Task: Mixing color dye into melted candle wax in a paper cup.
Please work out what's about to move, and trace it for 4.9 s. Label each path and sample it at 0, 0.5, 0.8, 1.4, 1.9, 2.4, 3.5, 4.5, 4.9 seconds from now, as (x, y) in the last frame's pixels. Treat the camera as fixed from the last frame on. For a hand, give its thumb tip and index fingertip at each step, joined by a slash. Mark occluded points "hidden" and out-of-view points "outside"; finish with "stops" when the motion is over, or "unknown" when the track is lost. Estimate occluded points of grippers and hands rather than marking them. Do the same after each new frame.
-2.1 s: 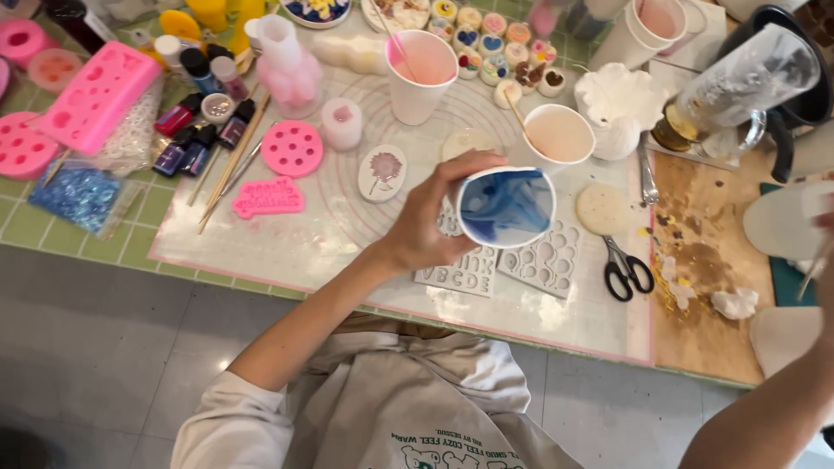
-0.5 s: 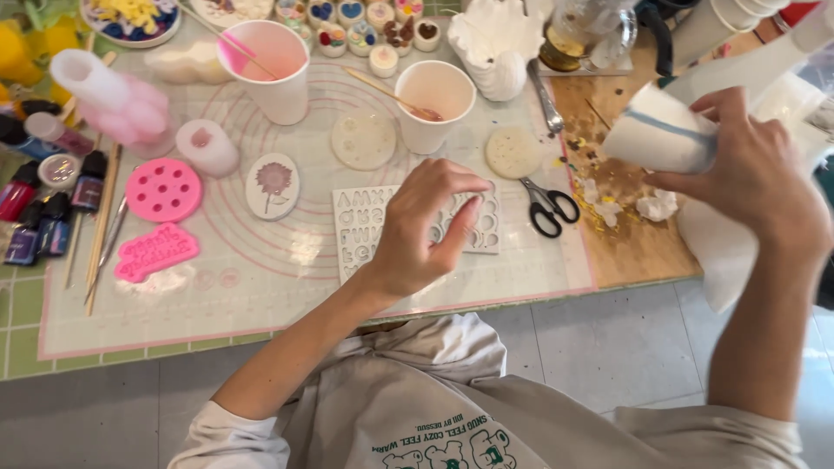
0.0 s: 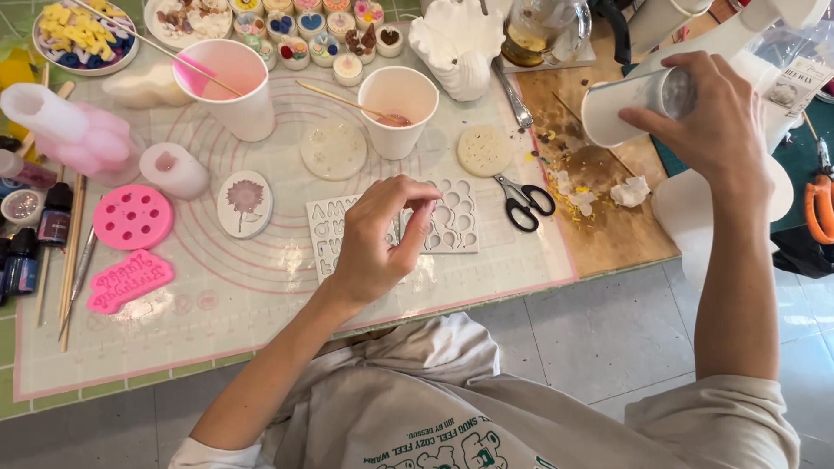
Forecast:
paper cup with blue wax: (636, 107) (507, 140) (486, 177) (484, 185) (487, 191) (491, 180) (483, 184) (475, 200) (481, 190)
left hand: (428, 207)/(433, 195) (446, 171)/(439, 133) (441, 162)/(448, 139) (443, 172)/(448, 155) (442, 184)/(453, 162) (465, 203)/(457, 184) (450, 169)/(448, 161) (448, 164)/(422, 136) (439, 167)/(421, 140)
right hand: (629, 120)/(676, 73) (512, 200)/(544, 110) (460, 212)/(476, 146) (460, 211)/(487, 154) (460, 200)/(489, 155) (464, 193)/(488, 152) (449, 200)/(489, 152) (445, 207)/(485, 161) (448, 244)/(456, 182)

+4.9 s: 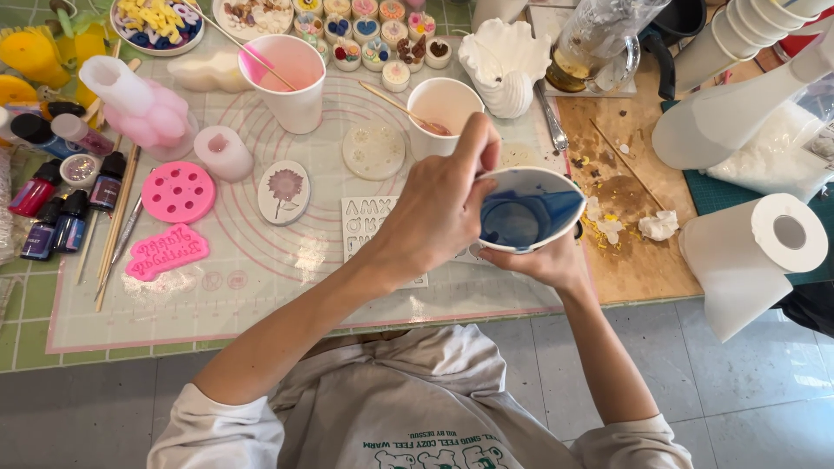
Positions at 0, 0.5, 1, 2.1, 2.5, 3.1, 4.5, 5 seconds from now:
paper cup with blue wax: (528, 208) (533, 231) (523, 232) (505, 203) (508, 206) (535, 217) (531, 203) (531, 212)
wooden stirring stick: (399, 106) (399, 106) (399, 106) (399, 106) (399, 106) (399, 106) (492, 190) (458, 174)
left hand: (491, 181)/(480, 153) (475, 222)/(497, 194) (484, 211)/(486, 199) (479, 200)/(479, 184) (479, 185)/(480, 175) (532, 181)/(530, 175) (502, 185)/(487, 192) (448, 171)/(455, 190)
right hand: (484, 258)/(499, 198) (484, 234)/(525, 194) (476, 235)/(521, 202) (468, 205)/(510, 177) (472, 231)/(503, 177) (496, 256)/(510, 200) (488, 241)/(501, 196) (489, 249)/(495, 201)

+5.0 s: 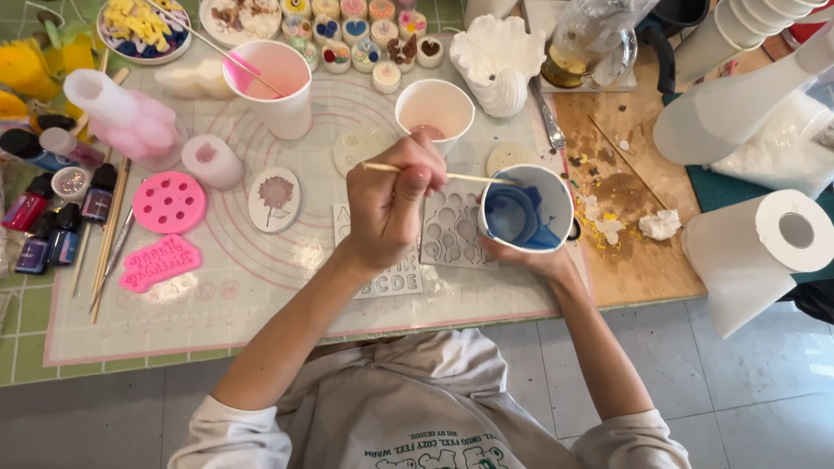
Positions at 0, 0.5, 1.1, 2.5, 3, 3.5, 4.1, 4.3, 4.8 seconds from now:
paper cup with blue wax: (525, 210) (505, 229) (518, 206) (492, 121) (466, 131) (470, 138) (473, 129) (472, 125) (472, 143)
paper cup with pale wax: (434, 115) (434, 115) (434, 115) (428, 99) (407, 62) (428, 52) (440, 93) (426, 85) (549, 48)
wooden stirring stick: (443, 175) (462, 200) (463, 208) (440, 66) stops
left hand: (431, 173)/(441, 191) (466, 196)/(462, 206) (487, 207)/(472, 204) (426, 134)/(421, 54) (429, 90)/(462, 43) (460, 86)/(489, 68) (426, 117)/(456, 53) (426, 125)/(425, 41) (562, 107)/outside
right hand: (483, 247)/(489, 199) (474, 255)/(491, 195) (485, 224)/(517, 173) (456, 161)/(503, 107) (433, 172)/(478, 115) (433, 172)/(480, 114) (435, 167)/(479, 112) (434, 170)/(483, 106) (505, 177)/(561, 119)

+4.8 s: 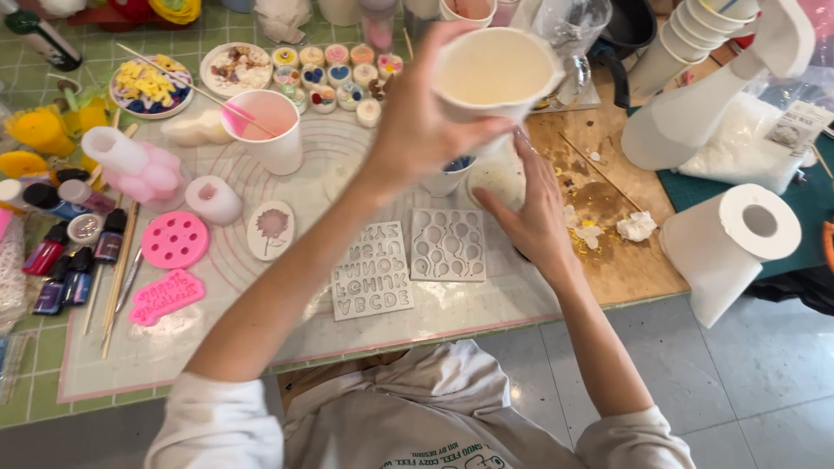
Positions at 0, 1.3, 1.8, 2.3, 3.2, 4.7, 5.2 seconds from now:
paper cup with pale wax: (495, 78) (617, 171) stops
wooden stirring stick: (400, 101) (400, 101) (400, 101) (400, 101) (402, 113) stops
glass pitcher of melted wax: (573, 39) (573, 39) (546, 61) (540, 78) (501, 117) (492, 120) (499, 118)
left hand: (512, 128)/(480, 32) (343, 114)/(320, 91) (362, 129)/(322, 90) (402, 152)/(381, 111) (424, 105)/(431, 109) (415, 111)/(422, 118) (413, 109)/(419, 116)
right hand: (476, 195)/(521, 138) (581, 80)/(609, 62) (583, 58)/(576, 87) (629, 34)/(624, 68) (554, 77)/(568, 99) (529, 77)/(549, 98) (537, 74)/(553, 91)

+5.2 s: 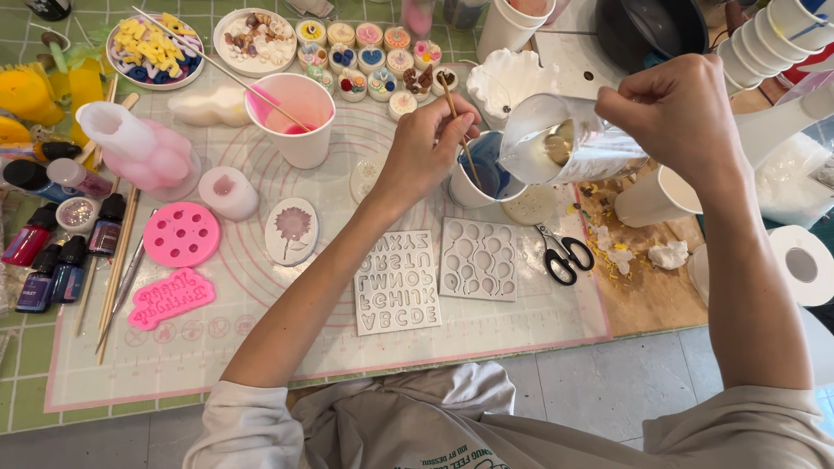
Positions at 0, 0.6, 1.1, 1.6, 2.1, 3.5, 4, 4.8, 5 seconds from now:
paper cup with blue wax: (486, 171) (486, 171) (486, 171) (486, 171) (488, 195) (482, 140) (504, 115) (489, 111) (491, 109)
wooden stirring stick: (460, 128) (481, 121) (482, 140) (461, 136) (420, 96) stops
glass pitcher of melted wax: (569, 139) (622, 45) (649, 43) (631, 48) (618, 22) stops
left hand: (469, 116)/(472, 122) (497, 121)/(491, 123) (496, 129)/(487, 143) (478, 120)/(472, 134) (493, 227)/(482, 123) (494, 144)/(465, 42) (517, 117)/(486, 20) (510, 112)/(483, 8) (510, 113)/(482, 14)
right hand: (613, 92)/(626, 112) (696, 27)/(664, 65) (702, 44)/(665, 71) (652, 65)/(627, 87) outside outside outside (609, 1)/outside (604, 3)/outside

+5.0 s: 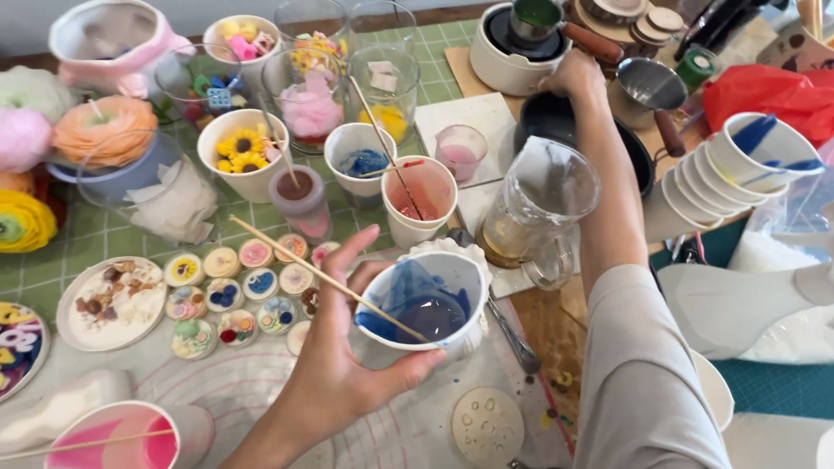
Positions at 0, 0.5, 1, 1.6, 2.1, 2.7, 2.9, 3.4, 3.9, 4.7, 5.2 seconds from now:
paper cup with blue wax: (422, 305) (420, 311) (417, 311) (407, 357) outside (422, 395) (430, 409) (433, 423) (437, 421) (432, 432) (431, 435)
wooden stirring stick: (330, 280) (330, 280) (330, 280) (330, 280) (330, 280) (368, 362) (398, 382) (370, 405) (375, 398) (385, 387) (377, 393)
left hand: (435, 362)/(373, 232) (436, 368)/(378, 234) (435, 374)/(376, 233) (429, 428)/(355, 262) outside/(296, 376) outside/(342, 466) outside outside outside outside outside
right hand: (535, 91)/(564, 73) (540, 87)/(565, 71) (548, 86)/(576, 73) (560, 78)/(578, 85) (545, 120)/(532, 72) (393, 428)/(417, 339) (407, 436)/(423, 347) (412, 465)/(424, 365) (409, 466)/(420, 363) outside/(423, 370) outside/(424, 372)

